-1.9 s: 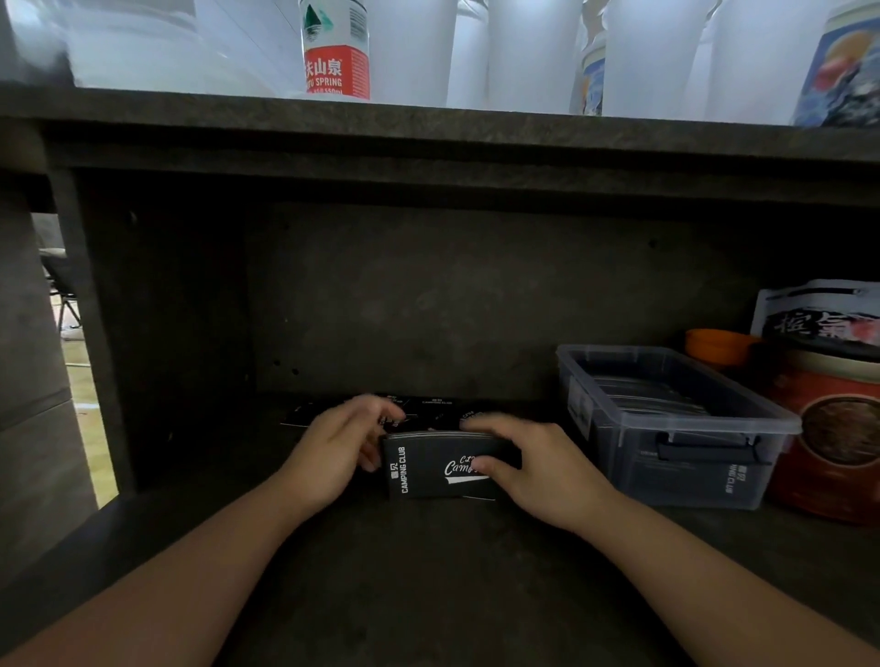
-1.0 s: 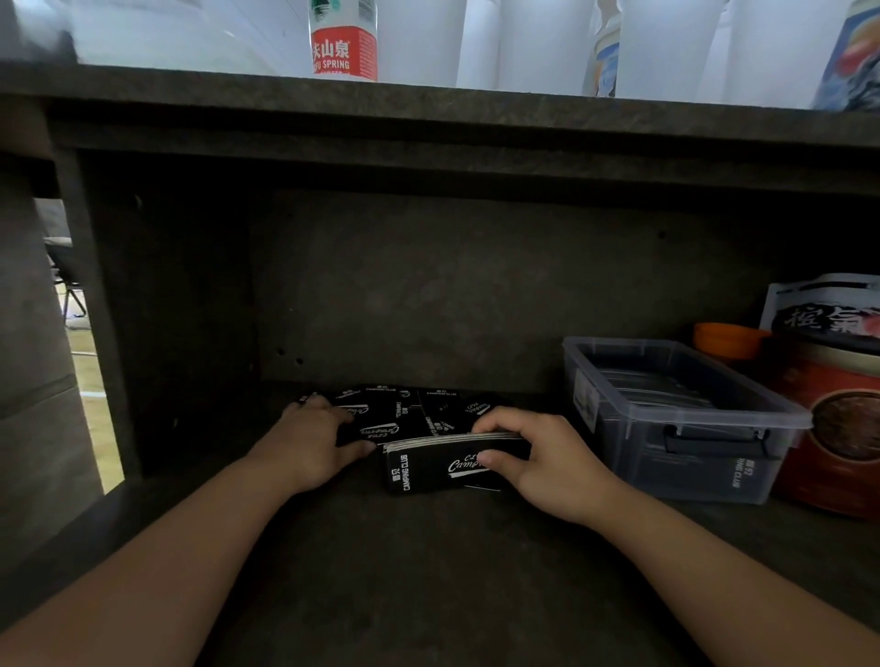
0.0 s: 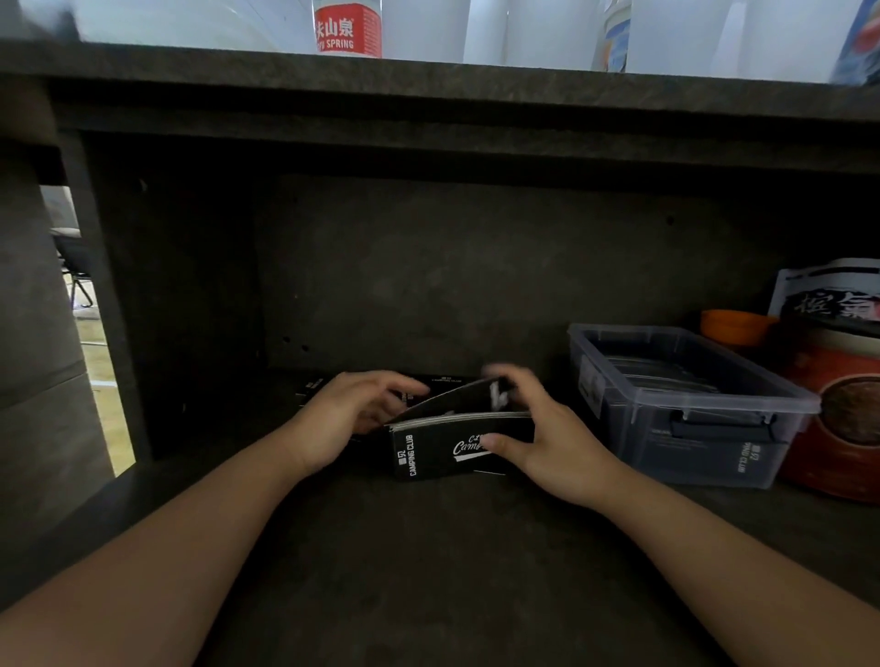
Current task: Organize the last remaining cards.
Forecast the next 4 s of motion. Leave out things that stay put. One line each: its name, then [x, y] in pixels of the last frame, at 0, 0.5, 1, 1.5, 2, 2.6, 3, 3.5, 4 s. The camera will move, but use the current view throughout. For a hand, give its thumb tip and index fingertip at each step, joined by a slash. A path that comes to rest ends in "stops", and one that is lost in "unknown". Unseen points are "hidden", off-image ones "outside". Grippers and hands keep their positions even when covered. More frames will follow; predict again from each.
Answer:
black printed card: hidden [378, 392] [411, 420] hidden hidden hidden hidden hidden hidden
black printed card: hidden hidden hidden [366, 395] [379, 405] [415, 422] hidden hidden hidden
black printed card: hidden hidden hidden hidden hidden hidden hidden [373, 407] [413, 394]
left hand: [391, 377]/[425, 390] [372, 386]/[379, 387] [376, 421]/[386, 404] [349, 415]/[327, 384] [359, 420]/[350, 388] [364, 376]/[393, 393] [385, 432]/[391, 381] [379, 419]/[368, 395] [349, 356]/[376, 370]
right hand: [479, 437]/[477, 366] [485, 432]/[474, 415] [495, 430]/[491, 412] [488, 433]/[476, 419] [488, 433]/[476, 419] [488, 434]/[475, 401] [486, 427]/[485, 419] [486, 435]/[471, 419] [485, 434]/[485, 386]

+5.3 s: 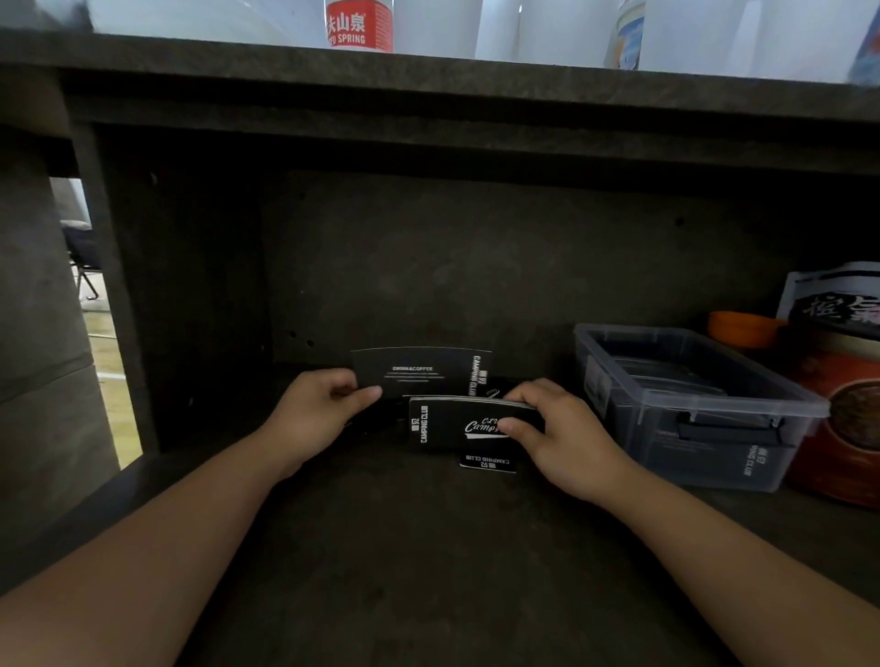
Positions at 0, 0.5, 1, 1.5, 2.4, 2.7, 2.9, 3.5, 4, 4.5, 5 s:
stack of black printed cards: [470, 425] [473, 431] [471, 425] [480, 425] [472, 437] [474, 437] [474, 436] [473, 436] [475, 438] [484, 436] [485, 435]
black printed card: [421, 373] [463, 398] hidden hidden hidden hidden hidden hidden hidden hidden hidden
black printed card: hidden hidden hidden hidden hidden [337, 398] [333, 398] [432, 392] hidden hidden hidden
black printed card: hidden hidden hidden hidden hidden hidden hidden hidden [346, 403] [357, 405] [388, 391]
left hand: [377, 385]/[370, 406] [387, 401]/[407, 394] [422, 439]/[433, 418] [372, 400]/[343, 363] [377, 419]/[328, 386] [356, 412]/[312, 378] [346, 409]/[294, 383] [388, 366]/[409, 373] [448, 394]/[470, 401] [352, 418]/[331, 386] [364, 373]/[357, 395]
right hand: [497, 419]/[493, 409] [495, 430]/[484, 414] [494, 430]/[514, 347] [512, 421]/[493, 398] [495, 431]/[485, 415] [495, 429]/[485, 412] [495, 429]/[485, 412] [494, 432]/[508, 351] [478, 435]/[483, 405] [491, 436]/[500, 416] [495, 436]/[497, 407]

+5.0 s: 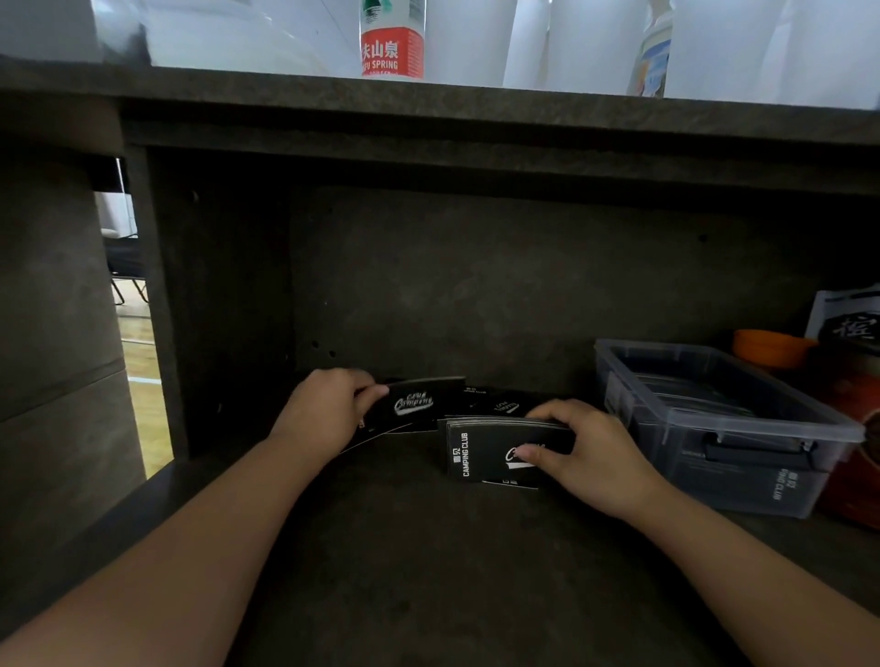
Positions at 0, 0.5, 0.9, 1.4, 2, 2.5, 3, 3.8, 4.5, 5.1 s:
stack of black printed cards: [506, 450] [494, 451] [491, 454] [490, 456] [486, 456] [486, 456] [486, 456] [487, 455] [471, 449] [400, 378]
black printed card: hidden hidden hidden hidden hidden [390, 427] [398, 438] [404, 402] hidden hidden
left hand: [386, 385]/[379, 406] [439, 369]/[476, 381] [443, 368]/[460, 390] [338, 415]/[311, 387] [430, 365]/[458, 411] [393, 435]/[373, 406] [422, 462]/[382, 430] [398, 414]/[404, 394] [432, 387]/[445, 392] [396, 384]/[389, 375]
right hand: [516, 451]/[518, 422] [496, 454]/[504, 396] [492, 455]/[492, 426] [494, 456]/[500, 401] [489, 454]/[489, 422] [489, 453]/[500, 430] [488, 455]/[499, 429] [489, 454]/[498, 431] [476, 447]/[484, 400] [496, 448]/[495, 411]

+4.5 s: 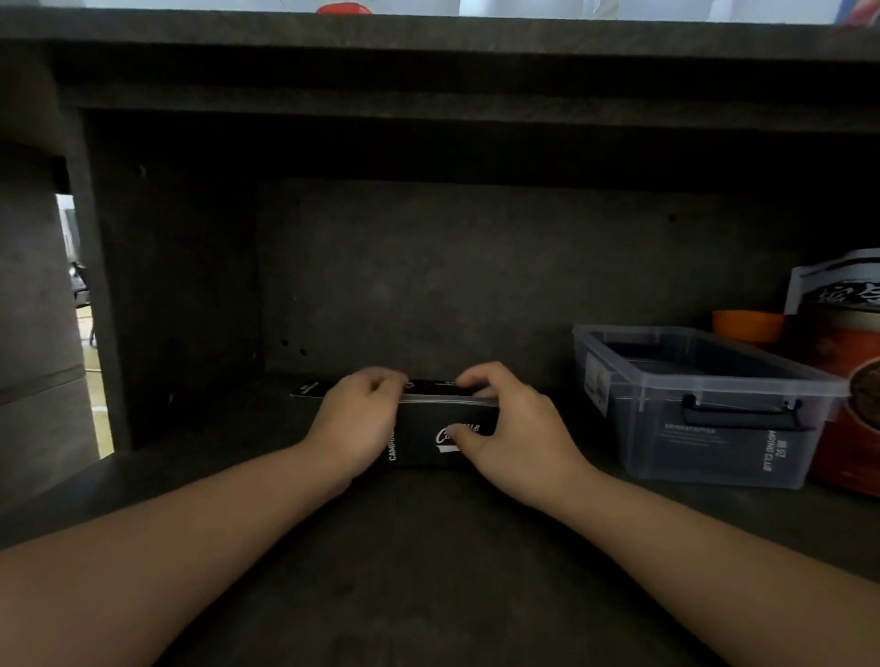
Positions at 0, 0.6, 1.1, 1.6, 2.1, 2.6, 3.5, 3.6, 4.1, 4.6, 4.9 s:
stack of black printed cards: [440, 430] [363, 358] [390, 385] [419, 426] [412, 402] [345, 395] [349, 393] [353, 405] [359, 408] [366, 414] [377, 416]
black printed card: hidden [475, 434] [477, 400] [440, 396] hidden hidden hidden hidden hidden hidden hidden
black printed card: hidden hidden hidden hidden hidden [453, 411] [447, 424] [452, 421] [461, 418] [408, 385] hidden
left hand: [397, 367]/[413, 374] [359, 365]/[352, 355] [381, 394]/[378, 384] [408, 437]/[412, 350] [391, 404]/[395, 391] [342, 397]/[313, 373] [348, 406]/[323, 396] [352, 415]/[329, 404] [360, 416]/[338, 406] [362, 442]/[338, 315] [372, 446]/[375, 377]
right hand: [444, 426]/[451, 375] [467, 428]/[467, 394] [491, 400]/[481, 393] [491, 389]/[459, 381] [479, 381]/[470, 369] [466, 416]/[464, 391] [465, 424]/[471, 385] [462, 420]/[478, 397] [454, 427]/[489, 399] [439, 373]/[421, 368] [443, 347]/[450, 338]

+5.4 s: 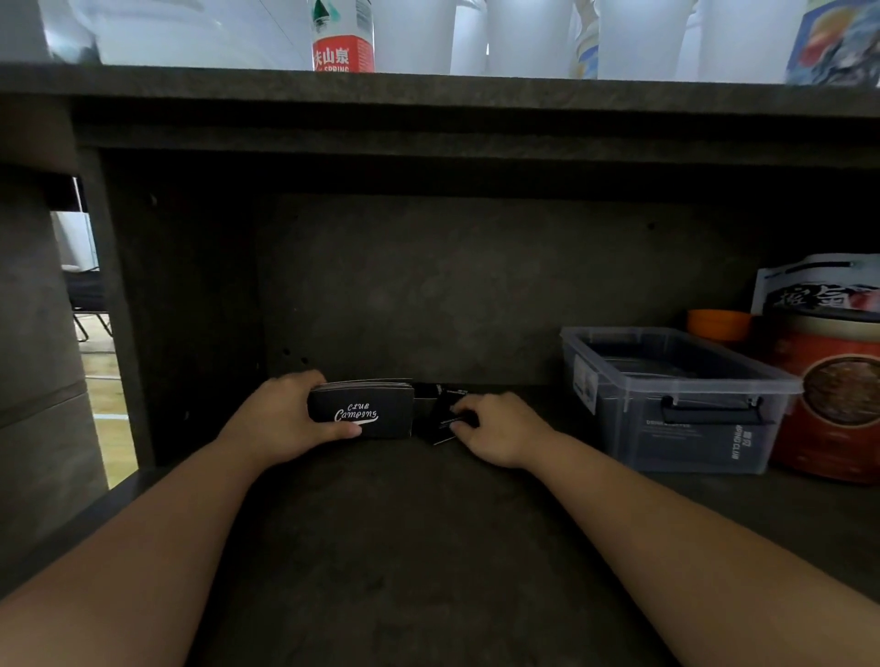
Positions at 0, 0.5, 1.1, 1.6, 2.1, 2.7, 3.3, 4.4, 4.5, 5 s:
stack of black printed cards: [360, 410] [356, 404] [388, 422] [384, 421] [369, 413] [371, 420] [373, 419] stops
black printed card: hidden hidden hidden [464, 409] [459, 429] [474, 433] [425, 409] hidden hidden hidden
black printed card: hidden hidden hidden hidden hidden [408, 388] hidden [403, 391] [405, 391] [407, 369]
left hand: [361, 430]/[336, 403] [358, 424]/[328, 406] [391, 444]/[379, 362] [382, 430]/[355, 415] [368, 426]/[351, 413] [369, 431]/[356, 418] [373, 435]/[361, 365] [379, 428]/[342, 420] [377, 430]/[343, 421] [376, 429]/[370, 383]
right hand: [452, 420]/[449, 403] [462, 419]/[471, 399] [455, 391]/[434, 369] [462, 420]/[453, 402] [461, 420]/[462, 390] [497, 407]/[510, 377] [451, 415]/[417, 392] [431, 409]/[437, 378] [430, 414]/[434, 383] [465, 368]/[455, 355]

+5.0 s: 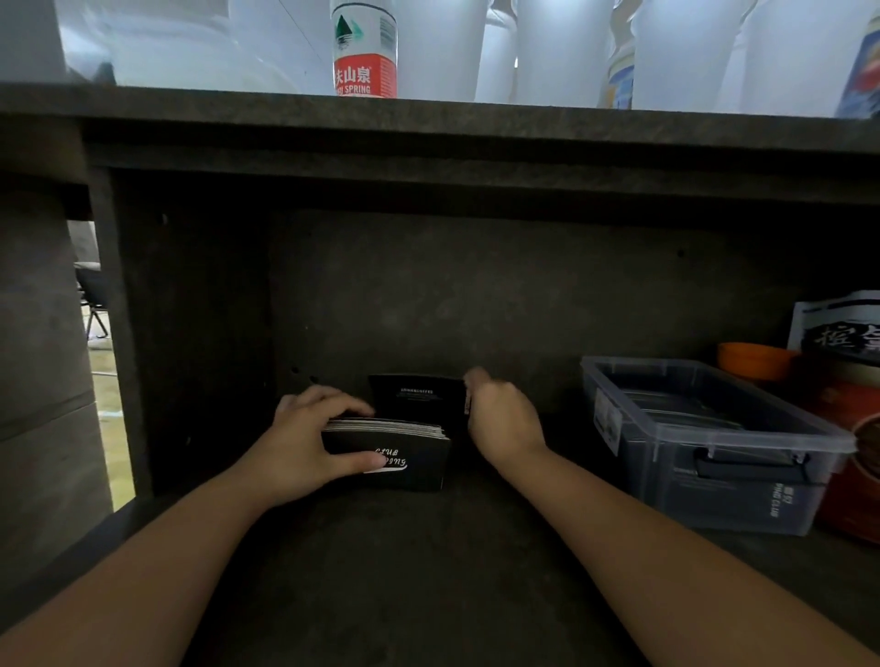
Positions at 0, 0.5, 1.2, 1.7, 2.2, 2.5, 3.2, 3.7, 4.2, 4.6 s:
stack of black printed cards: [386, 454] [374, 450] [458, 454] [457, 460] [458, 462] [458, 462] [454, 460] [457, 458] [471, 472] [462, 455]
black printed card: hidden hidden [349, 422] [349, 422] [349, 422] [363, 428] [365, 413] [449, 412] [473, 443] [467, 429]
left hand: [383, 464]/[379, 413] [383, 461]/[373, 396] [390, 421]/[420, 411] [394, 404]/[409, 407] [354, 445]/[328, 410] [360, 443]/[341, 398] [359, 420]/[330, 404] [396, 401]/[429, 388] [428, 438]/[450, 415] [437, 429]/[422, 378]
right hand: [479, 398]/[469, 383] [418, 403]/[412, 393] [489, 460]/[473, 417] [483, 478]/[473, 415] [484, 482]/[475, 437] [483, 483]/[474, 439] [482, 479]/[473, 431] [483, 471]/[486, 416] [526, 447]/[490, 425] [497, 449]/[485, 400]

